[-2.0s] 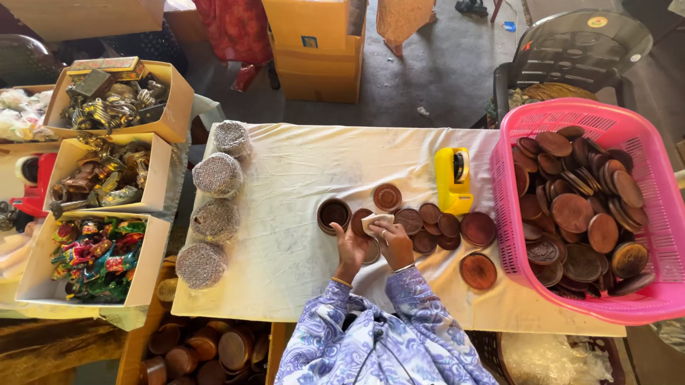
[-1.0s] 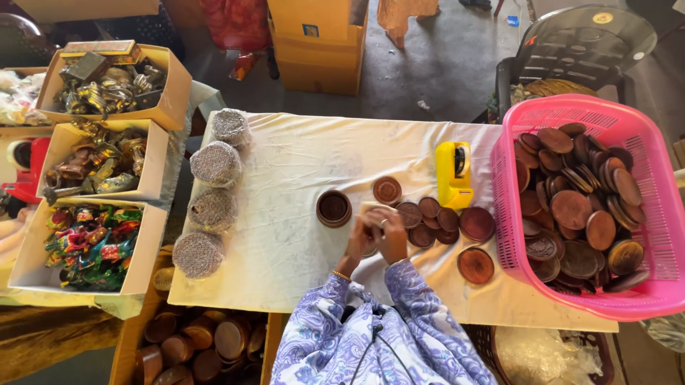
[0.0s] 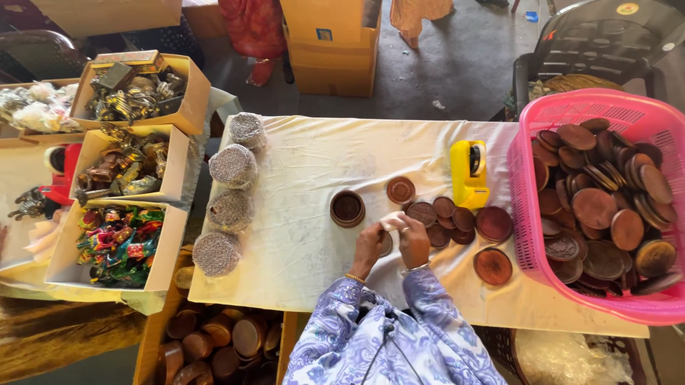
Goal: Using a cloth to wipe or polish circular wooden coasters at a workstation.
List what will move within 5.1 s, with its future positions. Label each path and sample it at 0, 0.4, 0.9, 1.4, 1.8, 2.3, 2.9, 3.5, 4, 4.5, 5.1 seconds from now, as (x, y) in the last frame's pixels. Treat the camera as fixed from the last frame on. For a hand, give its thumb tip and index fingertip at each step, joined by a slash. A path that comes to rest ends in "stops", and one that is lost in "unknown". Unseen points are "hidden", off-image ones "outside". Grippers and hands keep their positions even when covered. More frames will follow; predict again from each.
white wiping cloth: (392, 222) (394, 236) (392, 245) (399, 247) (457, 232) (453, 199) (432, 206) (385, 214) (396, 205) (395, 208) (390, 209)
round wooden coaster: (383, 237) (378, 222) (342, 205) (347, 201) stops
round wooden coaster: (444, 207) (444, 207) (444, 207) (444, 207) (444, 207) (444, 207) (431, 217) (383, 221) (385, 214) (386, 219) (387, 221)
left hand: (385, 230)/(386, 225) (375, 224)/(375, 221) (338, 204)/(337, 209) (340, 201)/(337, 210) (348, 212)/(348, 212) (380, 237)/(378, 233) (389, 220)/(390, 217) (358, 210)/(385, 215) (355, 209)/(386, 197) (363, 205)/(391, 201) (371, 207)/(392, 199)
right hand: (400, 228)/(393, 218) (395, 232)/(399, 222) (397, 243)/(400, 236) (405, 245)/(410, 238) (462, 231)/(472, 220) (443, 209)/(448, 204) (426, 214)/(429, 213) (385, 222)/(379, 215) (397, 214)/(393, 204) (393, 215)/(389, 206) (393, 215)/(388, 209)

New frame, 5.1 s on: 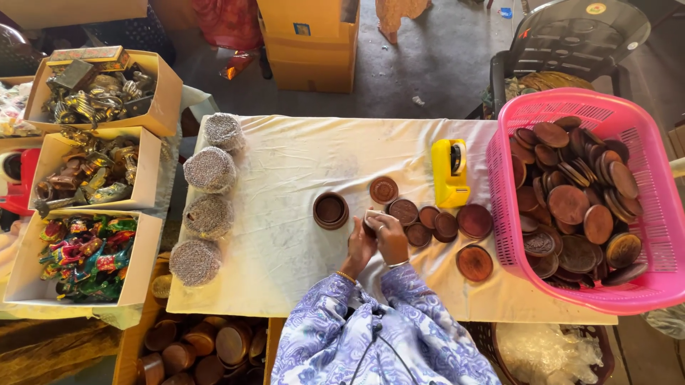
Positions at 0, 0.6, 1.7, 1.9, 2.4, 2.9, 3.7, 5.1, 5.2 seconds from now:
white wiping cloth: (372, 218) (368, 229) (375, 179) (371, 182) (385, 186) (369, 191) (437, 148) (396, 204) (380, 231)
round wooden coaster: (369, 228) (366, 223) (360, 190) (369, 199) (372, 200) (362, 202) (423, 155) (376, 206) (359, 191)
left hand: (353, 216)/(374, 207) (340, 218)/(367, 208) (346, 181)/(362, 180) (360, 181)/(363, 184) (367, 194)/(370, 192) (351, 189)/(362, 195) (446, 295)/(448, 279) (374, 205)/(373, 197) (358, 195)/(357, 191)
right hand: (376, 224)/(370, 218) (369, 237)/(365, 231) (374, 189)/(368, 176) (372, 182)/(372, 172) (381, 188)/(385, 180) (371, 199)/(367, 184) (416, 155)/(420, 145) (393, 214)/(393, 209) (381, 231)/(379, 232)

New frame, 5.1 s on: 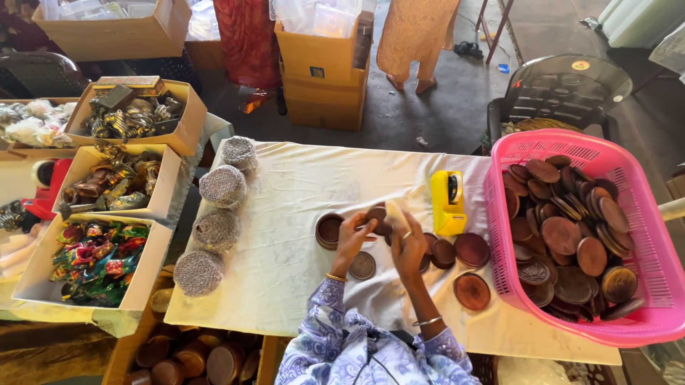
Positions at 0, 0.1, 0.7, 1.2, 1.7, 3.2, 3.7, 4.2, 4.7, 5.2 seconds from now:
white wiping cloth: (396, 217) (380, 241) (341, 341) (420, 218) (384, 223) (376, 232) stops
round wooden coaster: (378, 220) (363, 208) (302, 165) (358, 207) (370, 225) (366, 238) (369, 243) (372, 247) (372, 241) (367, 239)
left hand: (376, 222)/(376, 215) (361, 212)/(361, 209) (296, 166)/(294, 167) (357, 203)/(350, 201) (367, 226)/(369, 213) (356, 228)/(367, 230) (364, 232)/(369, 232) (370, 235)/(372, 236) (372, 236)/(376, 234) (367, 232)/(372, 232)
right hand: (393, 226)/(393, 222) (381, 241)/(379, 242) (350, 353)/(335, 348) (419, 223)/(421, 214) (388, 233)/(381, 223) (379, 231)/(385, 217) (377, 232)/(374, 221) (383, 233)/(379, 225) stops

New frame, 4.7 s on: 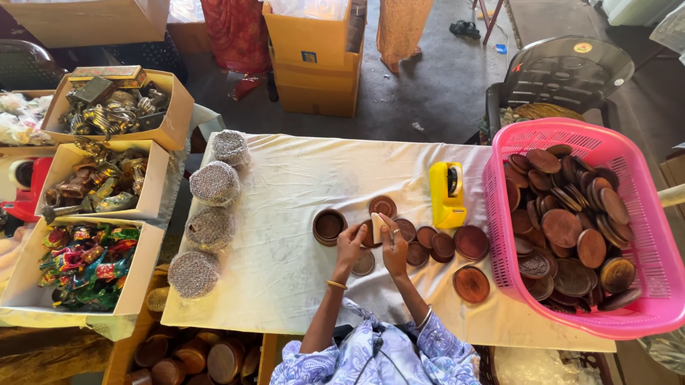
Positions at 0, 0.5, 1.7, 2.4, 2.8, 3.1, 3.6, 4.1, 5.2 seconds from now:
white wiping cloth: (378, 227) (377, 227) (383, 225) (375, 235) (370, 234) (378, 229) (391, 237) (368, 233) (364, 230)
left hand: (368, 228)/(372, 225) (363, 224)/(368, 224) (366, 228)/(368, 222) (359, 224)/(370, 227) (358, 225)/(369, 228) (356, 224)/(367, 229) (363, 227)/(370, 233) (357, 229)/(373, 223) (327, 228)/(370, 222)
right hand: (383, 226)/(382, 213) (379, 227)/(378, 214) (385, 226)/(385, 214) (371, 239)/(370, 229) (374, 238)/(371, 224) (373, 236)/(375, 218) (377, 235)/(379, 233) (363, 243)/(363, 224) (365, 236)/(357, 224)

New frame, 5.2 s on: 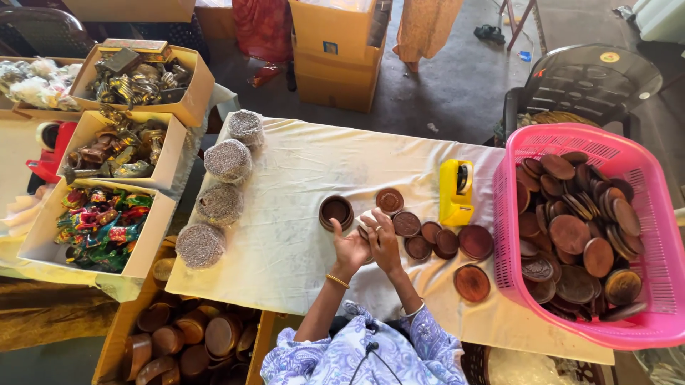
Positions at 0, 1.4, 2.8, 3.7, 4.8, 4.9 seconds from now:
white wiping cloth: (369, 222) (377, 239) (380, 239) (383, 237) (433, 244) (431, 248)
round wooden coaster: (364, 231) (368, 223) (374, 225) (342, 216) stops
left hand: (333, 217)/(376, 215) (357, 216)/(364, 215) (373, 228)/(372, 220) (356, 240)/(343, 216) (351, 228)/(348, 218) (353, 235)/(352, 228)
right hand: (369, 228)/(363, 216) (379, 238)/(376, 231) (379, 235)/(374, 234) (389, 241)/(385, 242) (409, 258)/(421, 240) (418, 254)/(421, 243)

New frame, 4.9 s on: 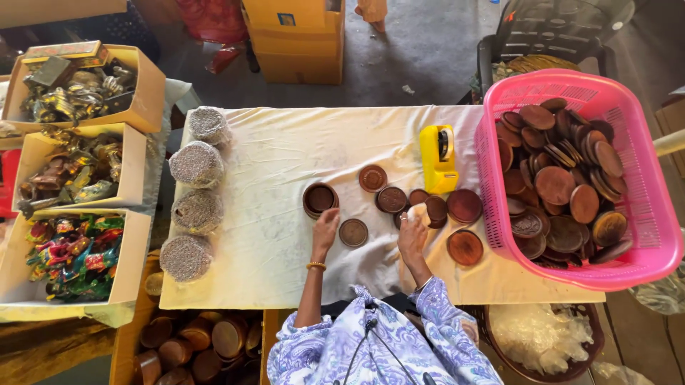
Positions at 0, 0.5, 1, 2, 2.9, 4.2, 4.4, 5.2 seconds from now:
white wiping cloth: (417, 215) (337, 219) (363, 200) (371, 197) (370, 202) (364, 198) (370, 212) (363, 201)
round wooden coaster: (404, 220) (348, 212) (358, 220) (365, 218) (368, 218) (362, 216) (358, 205) (361, 215)
left hand: (337, 214)/(335, 208) (317, 209)/(346, 209) (335, 203)/(368, 205) (366, 215)/(371, 208) (367, 223)/(369, 211) (368, 219)/(366, 209) (362, 207)/(359, 199) (364, 216)/(364, 205)
right hand: (405, 223)/(407, 212) (343, 234)/(336, 224) (365, 212)/(357, 198) (374, 207)/(374, 195) (376, 214)/(374, 206) (373, 211)/(370, 195) (368, 214)/(370, 201) (372, 210)/(366, 197)

